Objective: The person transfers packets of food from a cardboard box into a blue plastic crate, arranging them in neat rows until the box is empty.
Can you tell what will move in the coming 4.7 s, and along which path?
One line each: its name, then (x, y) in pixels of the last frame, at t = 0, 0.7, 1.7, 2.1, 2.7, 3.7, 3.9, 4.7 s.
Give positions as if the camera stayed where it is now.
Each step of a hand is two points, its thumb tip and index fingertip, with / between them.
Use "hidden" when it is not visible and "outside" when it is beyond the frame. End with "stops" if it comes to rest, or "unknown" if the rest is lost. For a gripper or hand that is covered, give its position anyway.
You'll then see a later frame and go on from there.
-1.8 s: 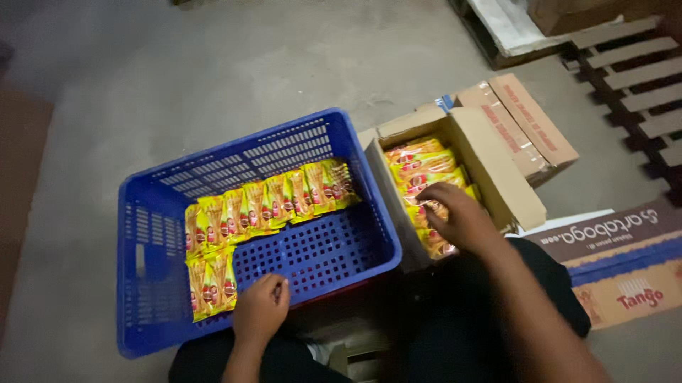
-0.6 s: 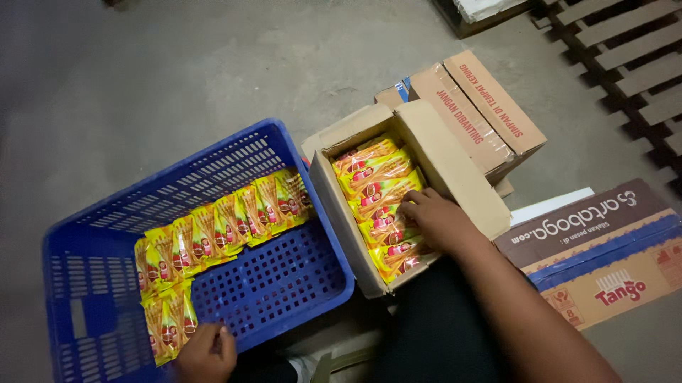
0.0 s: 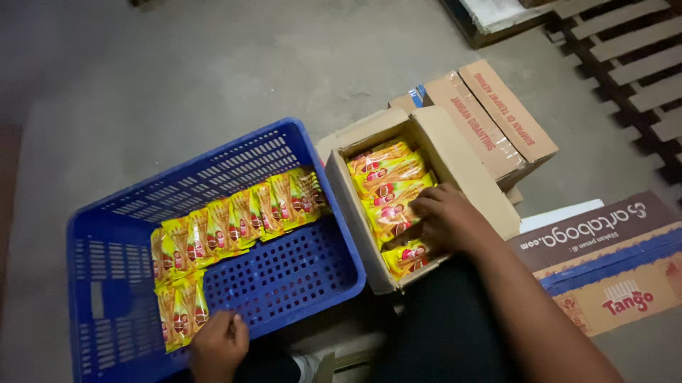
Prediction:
yellow snack packet: (403, 220) (332, 286) (183, 321) (152, 298) (198, 297) (221, 300) (216, 302) (210, 297)
left hand: (235, 317)/(231, 335) (252, 330)/(249, 315) (177, 360)/(161, 353) (156, 317)/(144, 294) (197, 318)/(199, 302) (222, 326)/(217, 276) (211, 324)/(213, 277) (197, 313)/(205, 301)
right hand: (426, 223)/(413, 211) (368, 299)/(352, 287) (303, 295)/(284, 271) (337, 272)/(328, 245) (338, 276)/(332, 253) (336, 277)/(329, 260) (339, 276)/(331, 256) (349, 269)/(343, 246)

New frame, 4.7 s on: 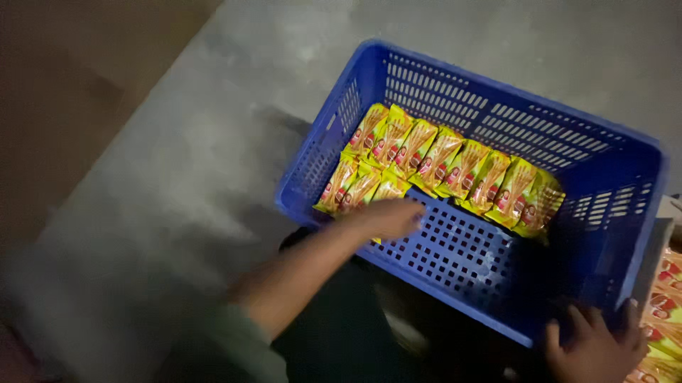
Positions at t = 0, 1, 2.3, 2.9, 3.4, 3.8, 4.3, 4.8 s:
yellow snack packet: hidden outside outside outside outside (465, 280) (418, 209) (409, 214)
left hand: (417, 231)/(421, 223) (483, 278)/(476, 280) (472, 273)/(471, 275) outside/(573, 366) outside (444, 291)/(449, 283) (427, 216)/(418, 210) (404, 225)/(406, 228)
right hand: (551, 323)/(565, 300) outside outside outside outside (559, 364)/(590, 333) (543, 352)/(566, 314) (538, 356)/(560, 318)

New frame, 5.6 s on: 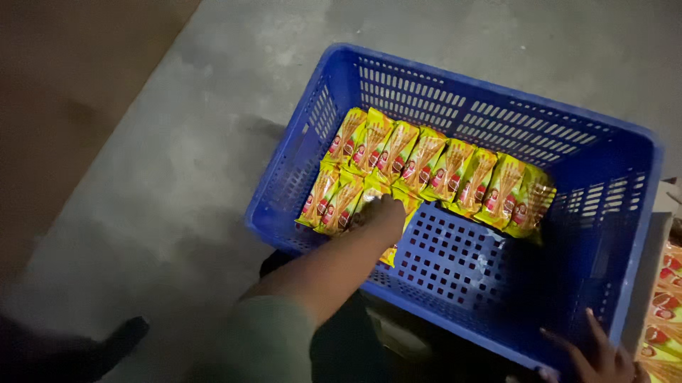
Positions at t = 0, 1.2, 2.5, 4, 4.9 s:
left hand: (390, 234)/(393, 219) (418, 250)/(421, 232) (466, 298)/(461, 301) (474, 314)/(477, 310) outside
right hand: (542, 367)/(551, 330) (535, 365)/(542, 329) outside outside outside/(590, 374)

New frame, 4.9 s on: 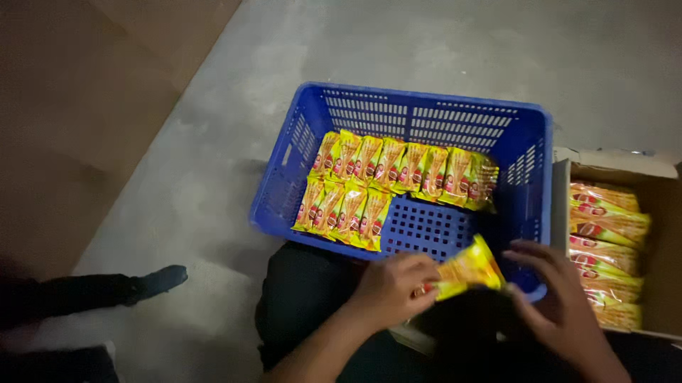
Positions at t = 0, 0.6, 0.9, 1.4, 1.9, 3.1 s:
yellow snack packet: (460, 273) (405, 209) (401, 217) (401, 222) (402, 223) (395, 219)
left hand: (434, 291)/(437, 277) (407, 216)/(399, 213) (394, 222)/(398, 226) (412, 234)/(398, 218) (383, 256)/(411, 209) (413, 236)/(406, 231)

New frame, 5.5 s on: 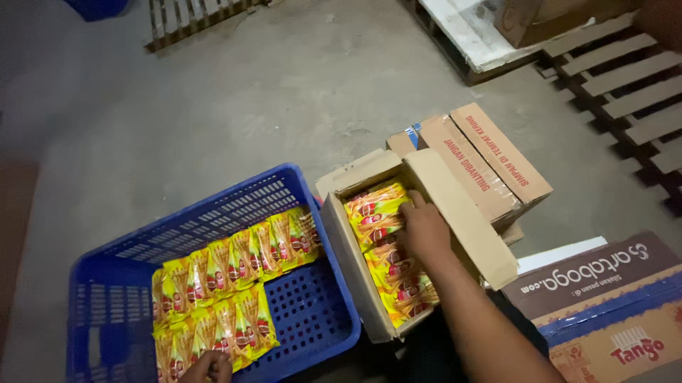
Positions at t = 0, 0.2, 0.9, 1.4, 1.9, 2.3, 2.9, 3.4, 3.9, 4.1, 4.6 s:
yellow snack packet: (380, 220) (384, 219) (297, 325) outside (232, 340) (244, 305) (278, 309) (281, 307) (279, 310) (281, 311) (275, 314)
right hand: (401, 236)/(403, 214) (394, 243)/(412, 226) (318, 352)/(317, 336) outside/(256, 381) (312, 326)/(302, 306) (324, 312)/(326, 281) (323, 315)/(319, 291) stops

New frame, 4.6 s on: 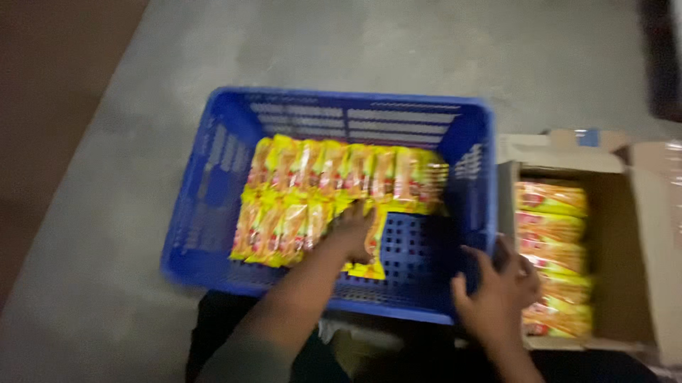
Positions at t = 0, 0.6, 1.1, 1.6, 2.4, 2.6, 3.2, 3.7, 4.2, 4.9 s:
yellow snack packet: (551, 198) (551, 198) (551, 198) (541, 195) (539, 197) (544, 200) (525, 258) (420, 302) (362, 242) (389, 232)
left hand: (372, 262)/(376, 204) (397, 277)/(396, 271) (395, 284)/(379, 296) (368, 271)/(353, 280) (386, 275)/(373, 290) (392, 277)/(379, 287) (402, 285)/(398, 285) (403, 336)/(401, 304) (373, 269)/(351, 221) (405, 249)/(398, 221)
right hand: (460, 278)/(465, 251) (457, 284)/(470, 256) (600, 230)/(603, 211) (569, 215)/(580, 182) (567, 222)/(570, 201) (568, 219)/(579, 201) (567, 288)/(573, 256) (451, 315)/(427, 284) (466, 297)/(487, 259) (470, 307)/(483, 260)

